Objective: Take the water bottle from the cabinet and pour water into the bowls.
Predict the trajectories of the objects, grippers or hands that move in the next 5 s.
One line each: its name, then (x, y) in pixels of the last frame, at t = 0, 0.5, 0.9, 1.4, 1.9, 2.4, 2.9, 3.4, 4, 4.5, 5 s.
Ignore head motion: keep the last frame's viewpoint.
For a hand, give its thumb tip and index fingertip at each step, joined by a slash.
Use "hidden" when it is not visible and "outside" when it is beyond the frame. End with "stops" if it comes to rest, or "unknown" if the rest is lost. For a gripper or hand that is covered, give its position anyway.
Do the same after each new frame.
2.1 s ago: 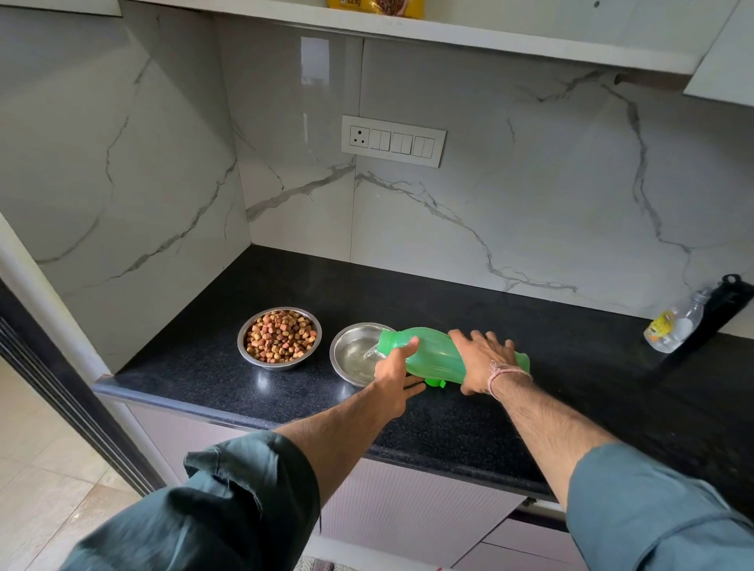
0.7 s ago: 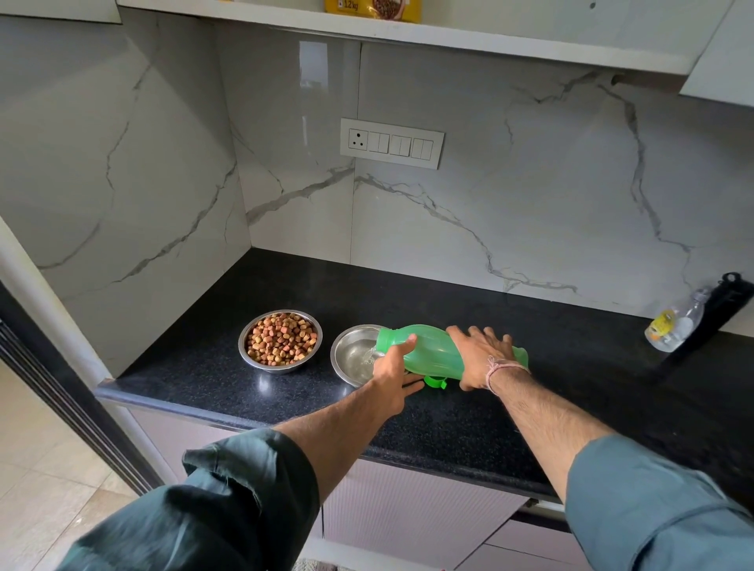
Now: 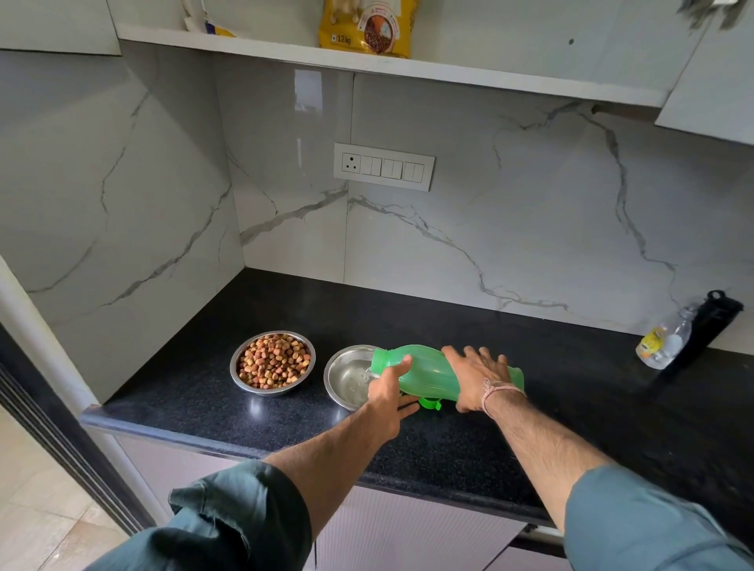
right hand: (460, 411)/(447, 350) (462, 411)/(449, 350) (462, 409)/(447, 348) (461, 405)/(447, 346) (461, 403)/(446, 344) (460, 403)/(445, 344) (460, 401)/(446, 344) stops

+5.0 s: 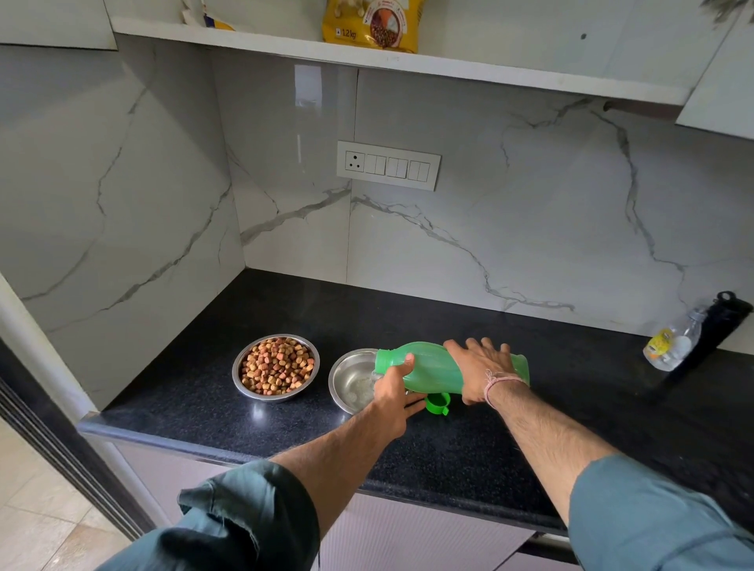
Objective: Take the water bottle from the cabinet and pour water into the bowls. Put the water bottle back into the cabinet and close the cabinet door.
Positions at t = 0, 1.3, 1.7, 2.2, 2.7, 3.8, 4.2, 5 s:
green plastic water bottle: (451, 369) (449, 365) (448, 366) (447, 365) (447, 362) (465, 306) (459, 310) (412, 312)
green bottle cap: (437, 403) (437, 403) (437, 403) (437, 403) (437, 403) (437, 403) (446, 387) (429, 258)
left hand: (415, 360)/(412, 367) (410, 359)/(409, 369) (410, 360)/(407, 371) (409, 360)/(406, 372) (408, 359)/(409, 373) (442, 373)/(433, 353) (431, 393)/(439, 374) (441, 268)/(435, 241)
right hand: (470, 403)/(450, 346) (471, 396)/(448, 343) (469, 395)/(445, 344) (466, 390)/(442, 343) (464, 383)/(443, 342) (442, 332)/(472, 309) (441, 332)/(467, 310) (389, 326)/(423, 291)

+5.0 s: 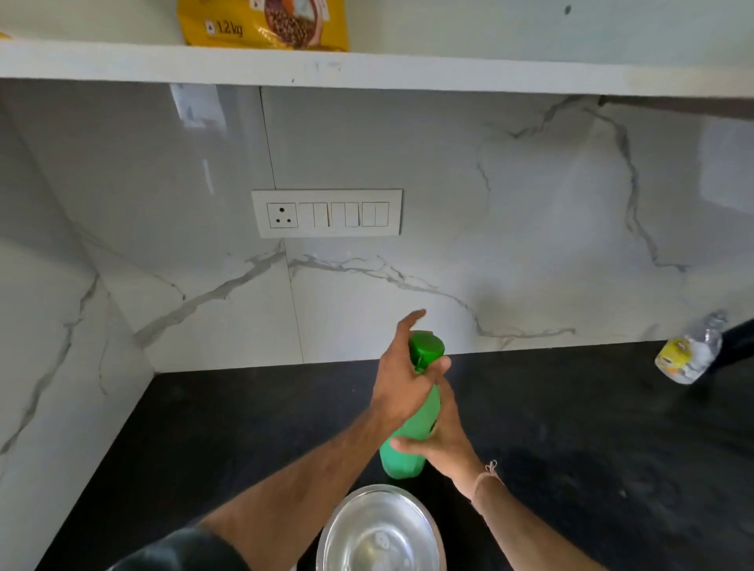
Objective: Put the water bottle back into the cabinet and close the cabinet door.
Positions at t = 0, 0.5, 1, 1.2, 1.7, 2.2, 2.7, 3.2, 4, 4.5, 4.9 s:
green plastic water bottle: (412, 419) (416, 441) (416, 428) (420, 434) (421, 439) (419, 437) (419, 437) (488, 297) outside outside outside
green bottle cap: (425, 348) (417, 371) (420, 373) (425, 374) (430, 379) (425, 376) (421, 375) (517, 123) outside outside outside
left hand: (446, 362)/(428, 322) (435, 382)/(412, 355) (421, 356)/(404, 350) (415, 388)/(425, 355) (425, 392)/(432, 357) (415, 381)/(423, 355) (420, 385)/(415, 347) (490, 344)/(434, 272) outside outside (433, 5)/outside
right hand: (387, 454)/(418, 380) (398, 393)/(405, 396) (376, 418)/(399, 381) (377, 418)/(399, 380) (380, 418)/(402, 385) (378, 418)/(404, 382) (379, 418)/(403, 381) (441, 215)/(469, 170) outside (407, 23)/(439, 3) (407, 45)/(433, 49)

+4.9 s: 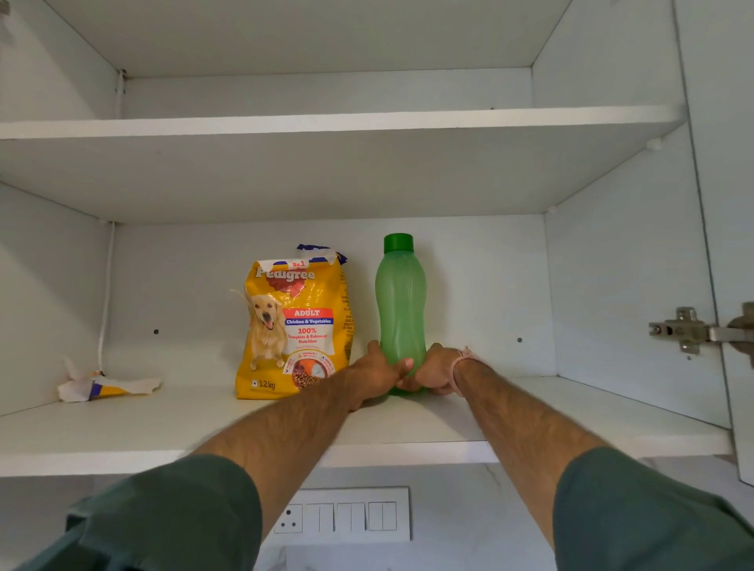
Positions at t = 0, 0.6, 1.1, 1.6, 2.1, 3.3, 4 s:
green plastic water bottle: (402, 314) (428, 317) (428, 317) (428, 317) (428, 317) hidden hidden
green bottle cap: (398, 243) (422, 223) (422, 223) (422, 223) (422, 223) hidden hidden
cabinet door with instruction sheet: (726, 230) (726, 230) (726, 230) hidden hidden (535, 200) (526, 164)
left hand: (410, 357)/(384, 346) (417, 433)/(409, 428) unknown
right hand: (394, 383)/(417, 377) (499, 425)/(510, 419) unknown

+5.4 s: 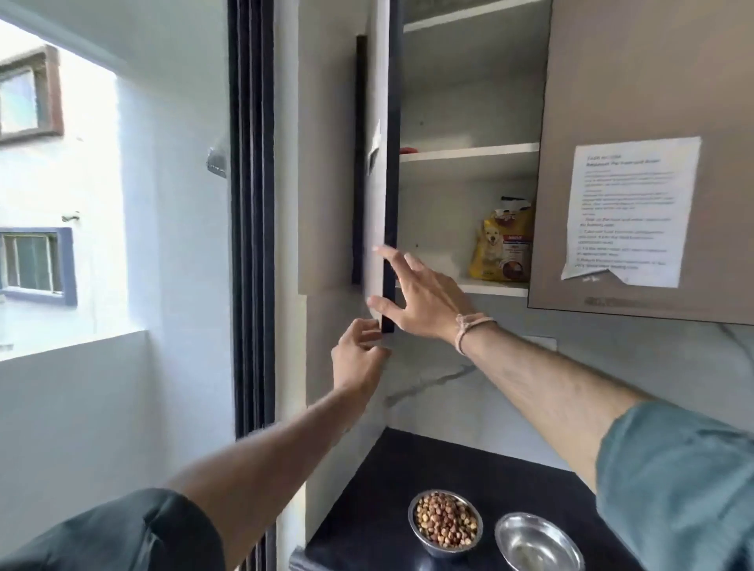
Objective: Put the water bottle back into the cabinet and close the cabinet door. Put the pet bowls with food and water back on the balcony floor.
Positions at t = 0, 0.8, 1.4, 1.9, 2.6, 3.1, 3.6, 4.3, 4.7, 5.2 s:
steel bowl of pet food: (445, 522) (445, 522) (445, 522) (445, 522) (436, 529) outside outside outside outside outside
steel water bowl: (538, 545) (538, 545) (538, 545) (538, 545) (533, 562) outside outside outside outside outside
cabinet door labelled WS 19: (382, 165) (443, 199) (433, 220) (427, 271) hidden hidden hidden hidden hidden hidden
left hand: (382, 353)/(383, 326) (501, 353)/(498, 302) (508, 350)/(503, 302) (428, 477)/(417, 462) (403, 533)/(405, 528) outside outside outside outside outside
right hand: (374, 298)/(380, 250) (512, 303)/(511, 263) (513, 302)/(513, 266) (539, 493)/(551, 483) (571, 563)/(570, 567) outside outside (100, 568)/(103, 567) (57, 563)/(60, 558) outside

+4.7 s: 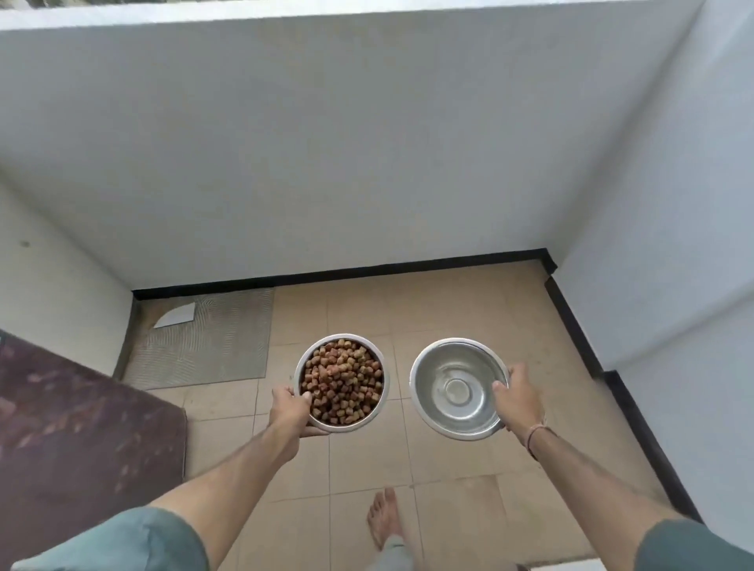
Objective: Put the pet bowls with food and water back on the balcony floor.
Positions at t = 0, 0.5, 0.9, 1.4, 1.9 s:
steel bowl of pet food: (342, 383) (355, 336) (365, 349) (367, 359) (366, 363)
steel water bowl: (459, 389) (423, 307) (411, 314) (405, 336) (405, 336)
left hand: (303, 398)/(297, 397) (330, 354)/(327, 353) (347, 361)/(347, 362) (352, 368)/(350, 367) (352, 370)/(348, 370)
right hand: (499, 388)/(503, 382) (457, 336)/(463, 332) (442, 345)/(446, 342) (430, 364)/(434, 360) (429, 362)/(434, 360)

